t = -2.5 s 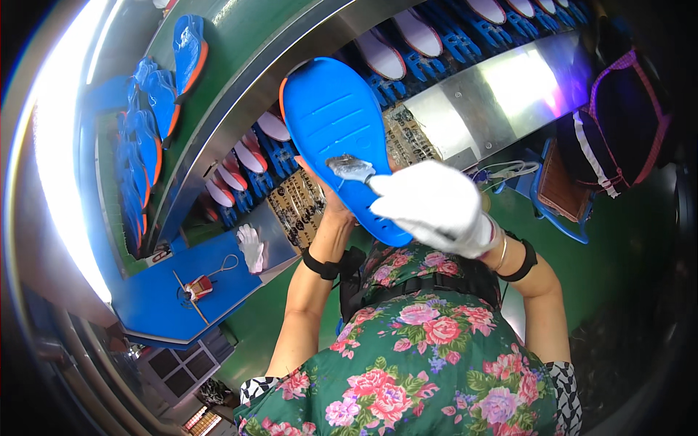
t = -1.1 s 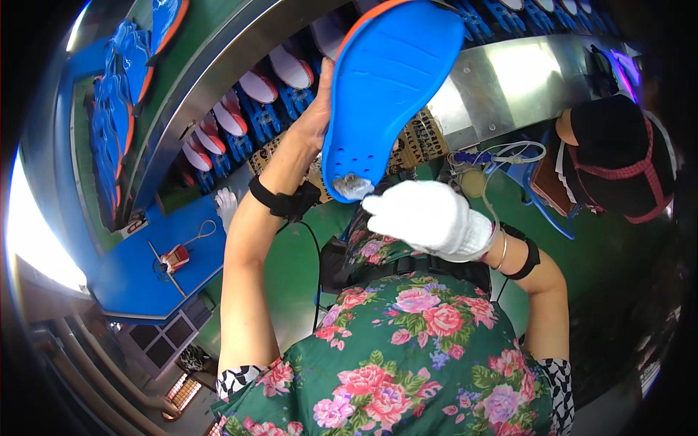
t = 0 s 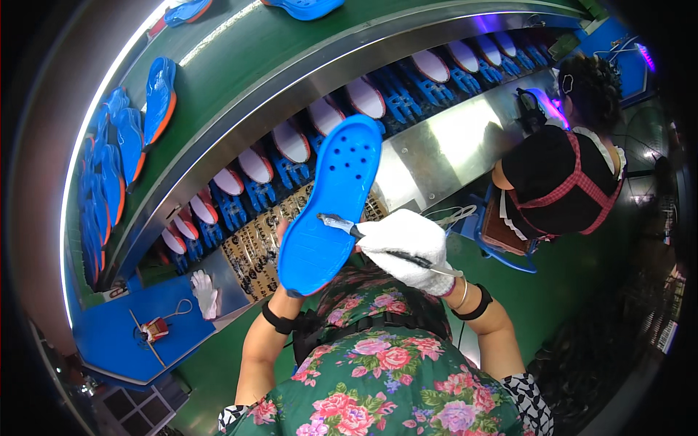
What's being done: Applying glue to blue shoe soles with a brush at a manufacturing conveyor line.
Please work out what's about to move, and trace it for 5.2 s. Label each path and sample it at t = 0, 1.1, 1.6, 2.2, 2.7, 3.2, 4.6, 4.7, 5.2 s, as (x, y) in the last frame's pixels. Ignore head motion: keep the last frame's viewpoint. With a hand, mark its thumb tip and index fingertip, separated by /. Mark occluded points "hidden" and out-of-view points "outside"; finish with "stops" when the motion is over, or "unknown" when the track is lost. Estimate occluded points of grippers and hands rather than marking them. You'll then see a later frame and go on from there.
glue brush with black handle: (373, 239) (348, 204) (355, 222) (349, 257) (353, 253) (362, 276) (378, 247) (392, 218) (384, 201)
blue shoe sole with orange edge: (333, 207) (331, 195) (308, 173) (300, 170) (315, 163) (339, 167) (310, 179) (299, 175) hidden
left hand: (277, 218)/(327, 205) (302, 221)/(349, 201) (274, 200)/(335, 164) (264, 187)/(337, 153) (271, 178)/(341, 155) (288, 177)/(357, 165) (260, 200)/(338, 182) (251, 207)/(321, 171) (172, 128)/(216, 77)
right hand: (369, 250)/(364, 241) (355, 234)/(334, 216) (353, 237)/(346, 224) (350, 273)/(339, 266) (355, 276)/(342, 269) (368, 287)/(358, 280) (382, 260)/(379, 252) (399, 233)/(399, 224) (392, 207)/(387, 196)

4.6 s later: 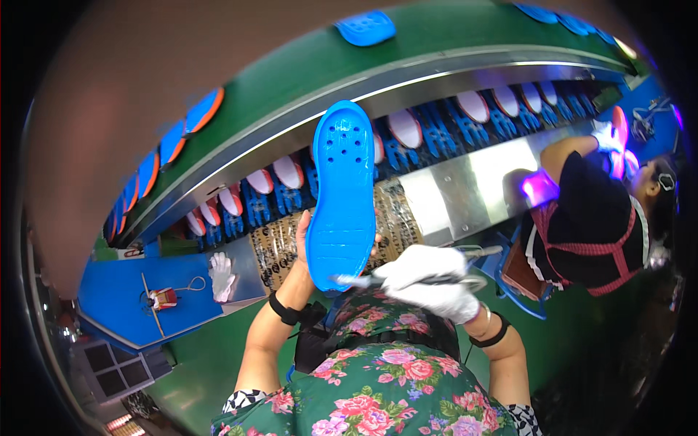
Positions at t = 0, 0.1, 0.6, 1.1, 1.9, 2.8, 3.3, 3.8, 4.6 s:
glue brush with black handle: (393, 281) (412, 256) (409, 233) (427, 236) (433, 231) (409, 231) (403, 240) (393, 276) (412, 260)
blue shoe sole with orange edge: (204, 111) hidden hidden hidden (370, 190) (387, 226) (380, 228) (382, 220) (383, 202)
left hand: (291, 209)/(369, 206) (281, 216)/(355, 192) (216, 119)/(267, 78) (384, 47)/(356, 27) (362, 224)/(376, 191) (333, 219)/(387, 202) (328, 222)/(379, 210) (326, 217)/(391, 206) (359, 205)/(389, 207)
right hand: (393, 294)/(392, 287) (416, 272)/(417, 263) (415, 241)/(413, 230) (427, 240)/(425, 227) (436, 245)/(442, 234) (409, 251)/(406, 237) (402, 272)/(390, 254) (401, 296)/(393, 284) (406, 286)/(403, 275)

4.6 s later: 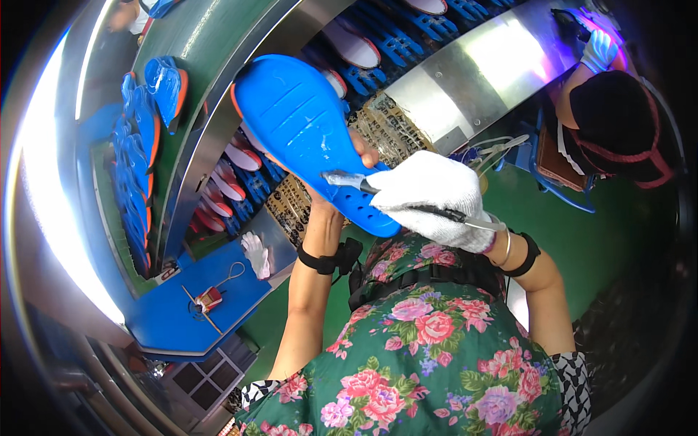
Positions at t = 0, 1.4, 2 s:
glue brush with black handle: (384, 191) (393, 208) (401, 58)
blue shoe sole with orange edge: (311, 142) (377, 122) (233, 75)
left hand: (310, 149)/(346, 137) (317, 91)/(384, 105) (209, 100)/(244, 48)
right hand: (388, 223)/(375, 213) (400, 224)/(385, 220) (425, 60)/(412, 41)

